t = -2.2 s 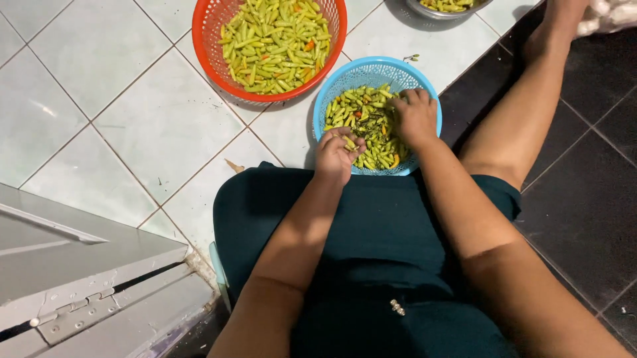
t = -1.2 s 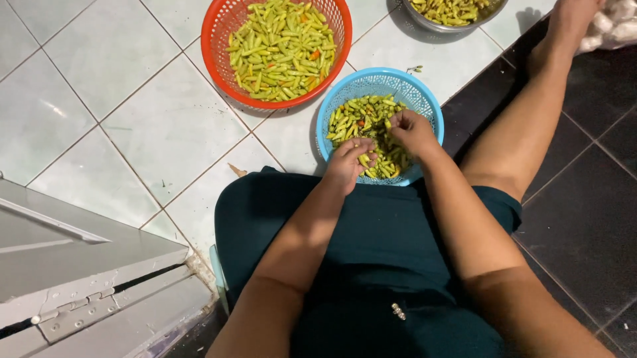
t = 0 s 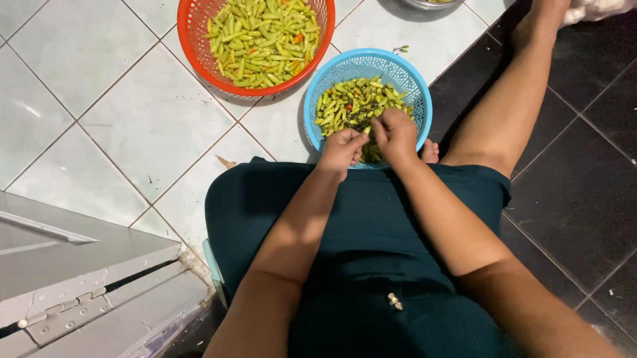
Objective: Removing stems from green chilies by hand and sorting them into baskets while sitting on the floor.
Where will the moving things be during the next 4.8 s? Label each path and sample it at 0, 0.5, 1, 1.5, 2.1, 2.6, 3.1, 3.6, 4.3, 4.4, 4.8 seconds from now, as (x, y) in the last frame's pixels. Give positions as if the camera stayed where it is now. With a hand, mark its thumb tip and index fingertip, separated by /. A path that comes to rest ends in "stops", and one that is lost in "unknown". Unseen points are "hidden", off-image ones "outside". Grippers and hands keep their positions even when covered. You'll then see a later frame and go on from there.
handful of green chilies: hidden (351, 147) (345, 146) (326, 139) (325, 143) (328, 144) (317, 139) (313, 139) (333, 144) stops
left hand: (364, 134)/(364, 144) (353, 130)/(363, 134) (360, 139)/(364, 138) (336, 127)/(340, 130) (322, 121)/(321, 125) (332, 124)/(328, 130) (311, 120)/(308, 118) (306, 122)/(301, 119) (337, 125)/(338, 125) stops
right hand: (373, 119)/(379, 126) (393, 102)/(396, 100) (373, 142)/(376, 144) (365, 125)/(372, 126) (344, 130)/(349, 125) (342, 136)/(348, 135) (350, 133)/(357, 130) (340, 129)/(340, 121) (354, 136)/(355, 128) (355, 135)/(358, 130) (358, 125)/(362, 130)

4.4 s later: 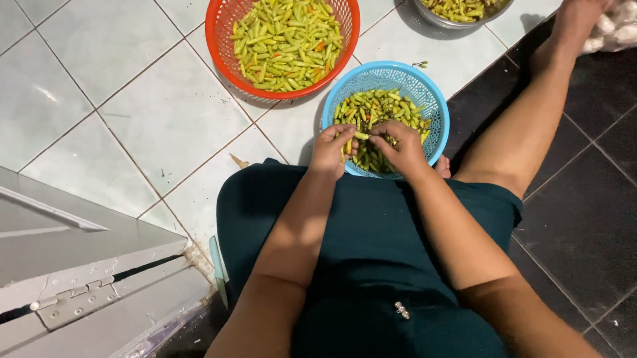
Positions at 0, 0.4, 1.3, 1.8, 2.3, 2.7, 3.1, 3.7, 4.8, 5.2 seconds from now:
handful of green chilies: (347, 146) (350, 145) (355, 148) (360, 146) hidden hidden hidden hidden hidden hidden
green chili: hidden hidden (367, 129) (373, 144) hidden hidden hidden hidden hidden hidden
green chili: hidden hidden hidden hidden hidden hidden hidden (377, 129) (367, 141) (367, 141)
left hand: (353, 128)/(353, 128) (352, 128)/(353, 129) (365, 130)/(363, 126) (379, 148)/(371, 145) (366, 129)/(361, 134) (260, 15)/(268, 20) (298, 120)/(301, 115) (374, 143)/(366, 130) (366, 144)/(365, 140) (348, 132)/(364, 138)
right hand: (370, 138)/(374, 134) (374, 128)/(377, 134) (365, 137)/(377, 134) (377, 137)/(378, 140) (397, 128)/(403, 126) (435, 119)/(434, 109) (401, 115)/(403, 110) (371, 138)/(384, 129) (379, 138)/(378, 142) (379, 140)/(378, 143)

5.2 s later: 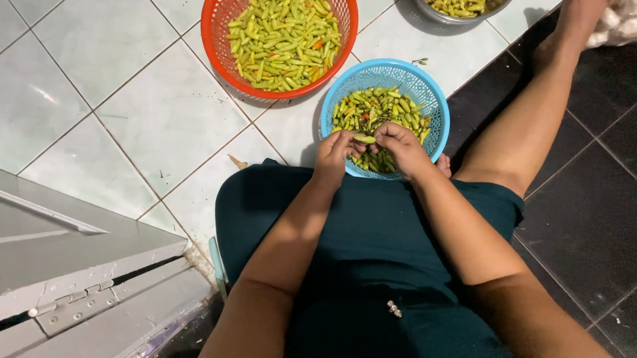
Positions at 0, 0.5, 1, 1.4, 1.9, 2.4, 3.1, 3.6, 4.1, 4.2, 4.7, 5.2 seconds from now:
left hand: (346, 131)/(362, 136) (348, 133)/(360, 134) (333, 127)/(353, 132) (274, 51)/(284, 50) (283, 58)/(288, 57) (291, 59)/(281, 51) (369, 132)/(370, 121) (377, 157)/(376, 152) (344, 128)/(318, 121) (342, 128)/(323, 120) (326, 135)/(319, 123) (324, 122)/(313, 125)
right hand: (377, 138)/(376, 141) (377, 138)/(375, 140) (362, 146)/(366, 143) (378, 137)/(377, 130) (386, 134)/(384, 129) (386, 132)/(387, 129) (380, 139)/(380, 116) (485, 9)/outside (434, 116)/(459, 103) (433, 114)/(445, 110) (457, 118)/(449, 112) (444, 115)/(445, 110)

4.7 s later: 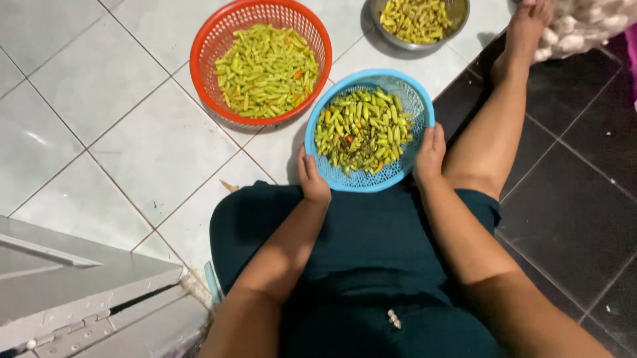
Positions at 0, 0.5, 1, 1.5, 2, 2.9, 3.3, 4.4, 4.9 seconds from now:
green chili: hidden hidden hidden (346, 149) (347, 153) (332, 147) (331, 153) (331, 170) hidden
green chili: hidden hidden hidden hidden hidden hidden hidden (372, 135) (349, 153)
left hand: (308, 150)/(302, 141) (306, 139)/(296, 143) (304, 150)/(290, 142) (344, 151)/(340, 141) (348, 153)/(347, 154) (330, 153)/(333, 145) (328, 160)/(334, 148) (340, 158)/(344, 153) (342, 153)/(344, 149)
right hand: (430, 128)/(422, 122) (418, 126)/(419, 122) (356, 139)/(362, 128) (355, 148)/(359, 153) (352, 142)/(363, 152) (357, 148)/(364, 148) (432, 67)/(422, 66) (371, 141)/(376, 135) (354, 156)/(354, 152)

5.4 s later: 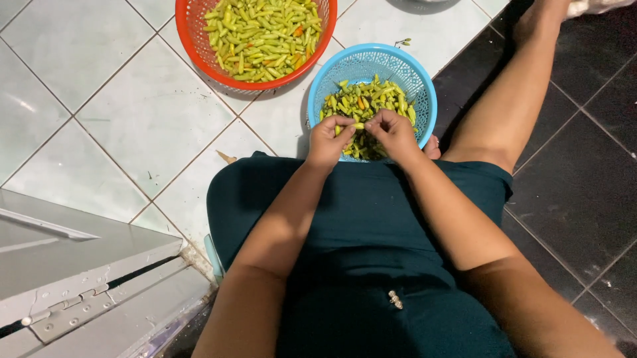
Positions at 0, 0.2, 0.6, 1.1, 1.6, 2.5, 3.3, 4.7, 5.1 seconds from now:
handful of green chilies: hidden hidden hidden (320, 135) (337, 135) (334, 143) (346, 142) (335, 143) (340, 138)
left hand: (354, 128)/(355, 122) (351, 124)/(353, 118) (349, 122)/(351, 118) (314, 117)/(323, 116) (352, 130)/(350, 125) (336, 124)/(339, 124) (362, 141)/(356, 136) (338, 125)/(344, 125) (354, 130)/(357, 129)
right hand: (369, 125)/(370, 129) (368, 120)/(373, 128) (365, 120)/(373, 128) (350, 134)/(355, 137) (359, 133)/(365, 133) (393, 103)/(396, 103) (361, 135)/(365, 133) (369, 117)/(371, 109) (366, 132)/(366, 124)

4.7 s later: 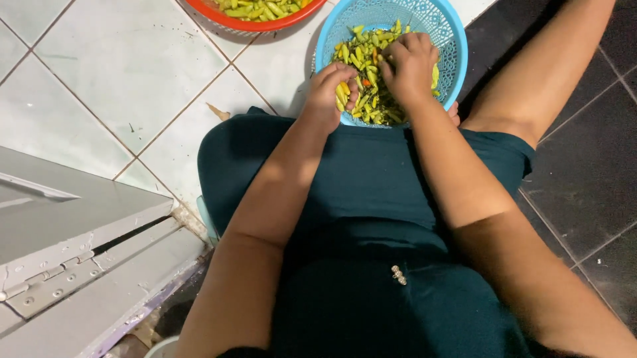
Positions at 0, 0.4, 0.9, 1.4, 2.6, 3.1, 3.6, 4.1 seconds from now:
handful of green chilies: (341, 94) (347, 89) (343, 85) (340, 82) (342, 91) (341, 86) (334, 91) (339, 93)
left hand: (347, 72)/(354, 73) (365, 81)/(368, 79) (362, 81)/(362, 74) (361, 81)/(359, 73) (360, 80)/(360, 77) (364, 84)/(364, 77) (337, 71)/(344, 59) (345, 71)/(347, 68)
right hand: (383, 64)/(387, 54) (380, 83)/(381, 74) (377, 85)/(376, 79) (375, 83)/(379, 86) (379, 82)/(381, 73) (380, 80)/(384, 80) (382, 72)/(382, 64) (388, 72)/(386, 61)

